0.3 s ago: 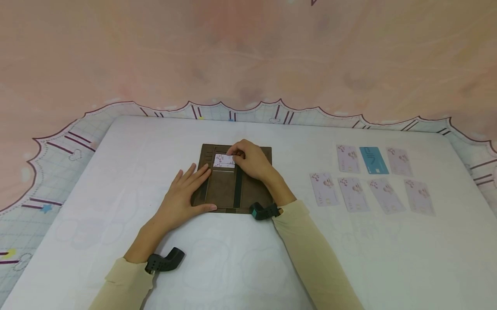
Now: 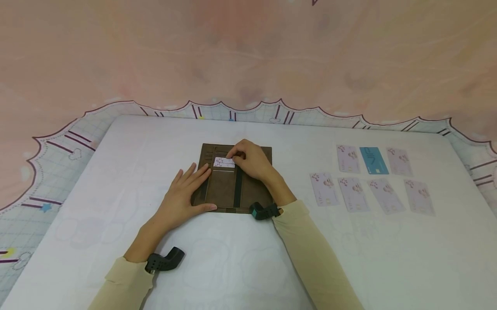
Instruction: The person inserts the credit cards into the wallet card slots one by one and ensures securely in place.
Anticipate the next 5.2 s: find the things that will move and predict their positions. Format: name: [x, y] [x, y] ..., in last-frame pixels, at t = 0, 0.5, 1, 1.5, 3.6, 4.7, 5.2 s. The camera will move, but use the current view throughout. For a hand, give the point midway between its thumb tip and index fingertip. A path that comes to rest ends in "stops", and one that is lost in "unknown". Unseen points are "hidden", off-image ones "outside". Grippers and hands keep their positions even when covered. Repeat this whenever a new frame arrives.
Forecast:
right hand: [226, 158] [227, 159] [227, 159] [235, 144] [342, 152] [345, 152] [346, 143]

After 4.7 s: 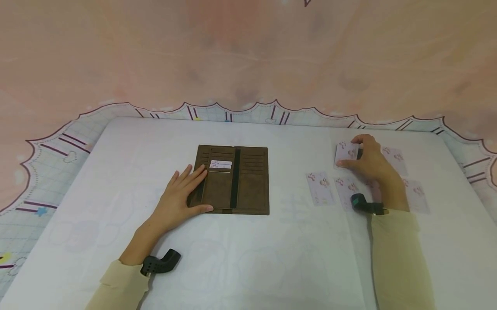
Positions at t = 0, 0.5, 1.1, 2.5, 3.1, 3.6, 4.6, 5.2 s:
pale pink floral card: [346, 154] [345, 154] [327, 138] [240, 135] [227, 142] [225, 144] stops
right hand: [340, 151] [341, 142] [324, 126] [242, 124] [227, 133] [224, 135] stops

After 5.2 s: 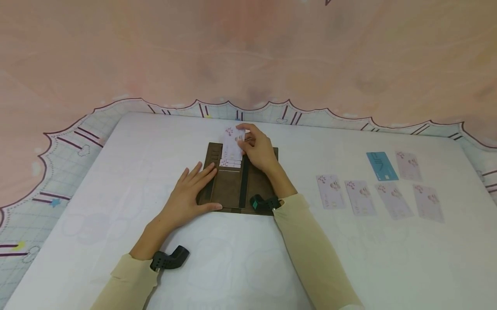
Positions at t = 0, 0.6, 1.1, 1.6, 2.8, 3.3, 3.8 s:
pale pink floral card: [234, 144] [233, 146] [232, 150] [232, 153] [231, 158] stops
right hand: [232, 135] [232, 139] [230, 145] [231, 149] [232, 153] stops

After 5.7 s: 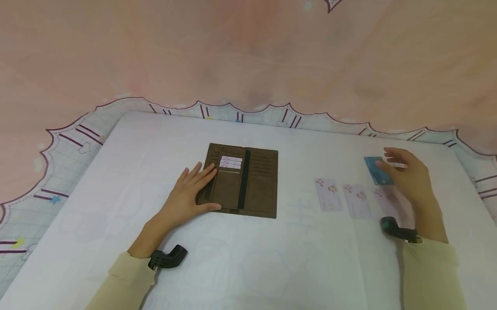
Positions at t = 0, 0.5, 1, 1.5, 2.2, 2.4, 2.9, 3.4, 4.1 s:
right hand: [377, 154] [372, 165] [369, 163] [366, 163] [366, 163] [367, 163] [374, 155] [373, 153] [373, 151]

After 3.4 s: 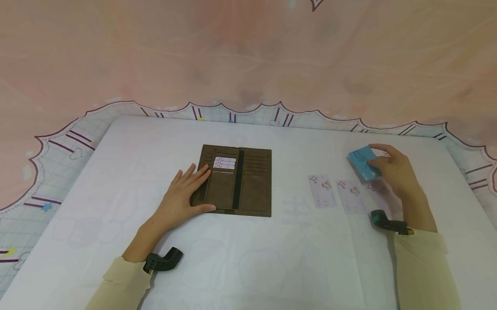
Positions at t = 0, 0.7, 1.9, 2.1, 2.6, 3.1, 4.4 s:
blue credit card: [365, 163] [365, 162] [298, 141] [285, 137] [258, 131] [236, 136] [231, 143]
right hand: [365, 149] [365, 147] [299, 129] [286, 126] [260, 122] [240, 130] [235, 136]

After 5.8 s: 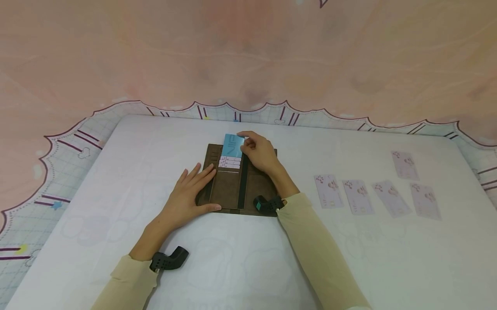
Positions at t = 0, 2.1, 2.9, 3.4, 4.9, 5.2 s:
right hand: [234, 140] [234, 147] [234, 151] [234, 151] [264, 134] [317, 132]

